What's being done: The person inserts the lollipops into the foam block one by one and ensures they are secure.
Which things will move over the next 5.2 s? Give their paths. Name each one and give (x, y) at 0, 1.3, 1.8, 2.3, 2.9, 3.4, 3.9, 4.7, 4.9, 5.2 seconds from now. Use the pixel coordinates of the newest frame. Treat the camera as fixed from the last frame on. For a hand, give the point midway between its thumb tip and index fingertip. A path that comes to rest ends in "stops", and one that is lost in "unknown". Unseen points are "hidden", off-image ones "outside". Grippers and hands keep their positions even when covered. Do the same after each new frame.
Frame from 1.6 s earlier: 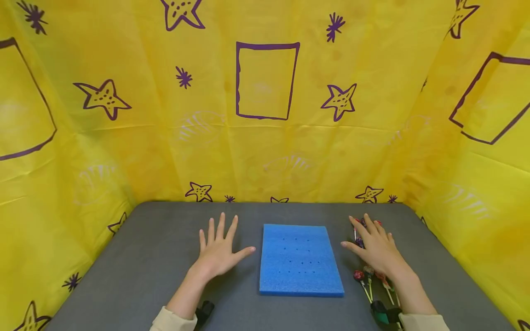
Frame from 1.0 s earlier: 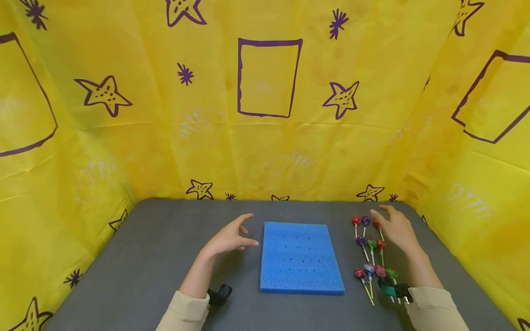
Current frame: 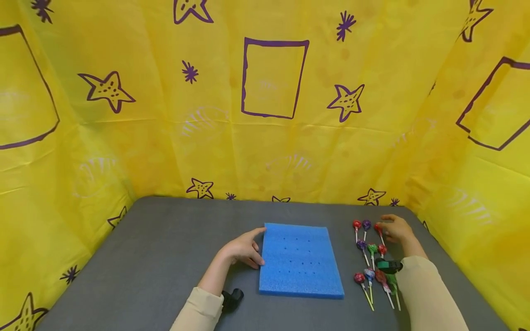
red lollipop: (378, 228) (379, 227) (379, 215) (367, 201) (338, 198) (321, 202) (310, 206) (294, 216) (291, 218) (290, 220)
right hand: (380, 222) (378, 226) (378, 214) (365, 201) (335, 198) (319, 203) (307, 207) (290, 217) (288, 219) (286, 222)

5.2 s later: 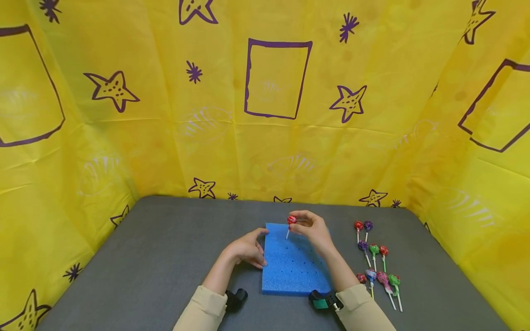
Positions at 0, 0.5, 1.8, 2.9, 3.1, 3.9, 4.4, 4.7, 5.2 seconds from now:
right hand: (288, 221) (287, 223) (284, 226) (285, 225) (286, 225) (291, 221) (305, 214) (321, 209) (348, 202)

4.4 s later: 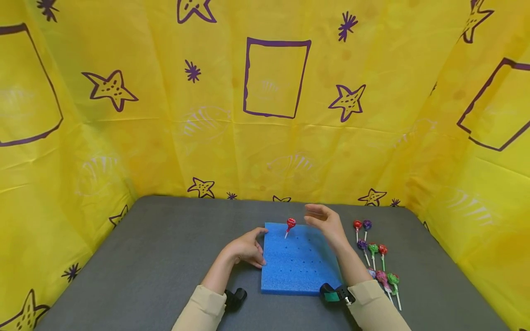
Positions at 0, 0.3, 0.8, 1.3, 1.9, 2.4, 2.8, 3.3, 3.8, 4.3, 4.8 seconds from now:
purple lollipop: (367, 225) (367, 225) (367, 225) (367, 225) (367, 225) (367, 225) (368, 226) (367, 226) (367, 226) (373, 220) (372, 210)
right hand: (304, 213) (320, 208) (347, 201) (365, 204) (372, 215) (371, 220) (369, 223) (366, 224) (367, 224) (372, 220) (371, 209)

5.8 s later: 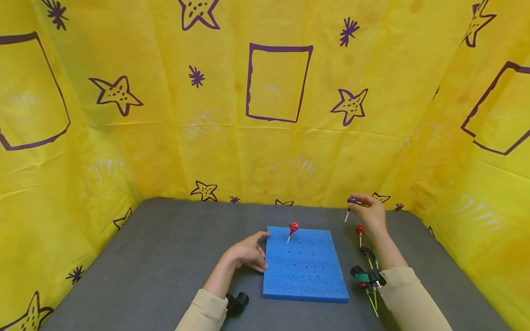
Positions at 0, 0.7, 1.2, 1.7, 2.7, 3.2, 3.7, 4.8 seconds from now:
purple lollipop: (351, 201) (333, 204) (323, 211) (314, 218) (307, 226) (308, 226) (307, 227) (304, 229)
right hand: (349, 200) (330, 204) (319, 212) (310, 219) (304, 227) (305, 227) (304, 228) (300, 229)

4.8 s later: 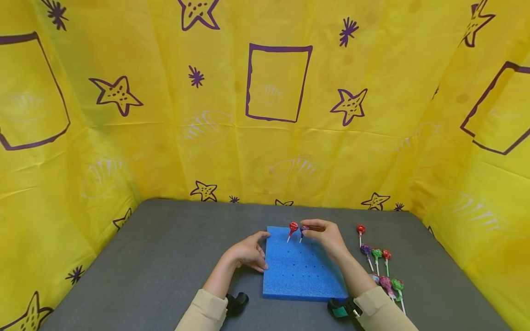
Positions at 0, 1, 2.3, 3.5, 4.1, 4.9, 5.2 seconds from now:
right hand: (300, 229) (300, 228) (311, 219) (344, 204) (357, 208) (359, 220) (358, 226)

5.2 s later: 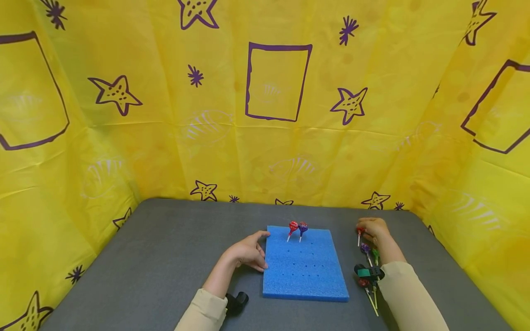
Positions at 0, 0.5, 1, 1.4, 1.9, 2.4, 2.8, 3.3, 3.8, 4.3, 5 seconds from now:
red lollipop: (360, 229) (360, 229) (360, 228) (360, 224) (358, 214) (351, 208) (343, 206) (333, 207) (327, 215) (324, 221) (320, 223)
right hand: (358, 225) (358, 228) (358, 228) (359, 223) (355, 214) (347, 208) (339, 205) (330, 207) (323, 215) (320, 220) (316, 224)

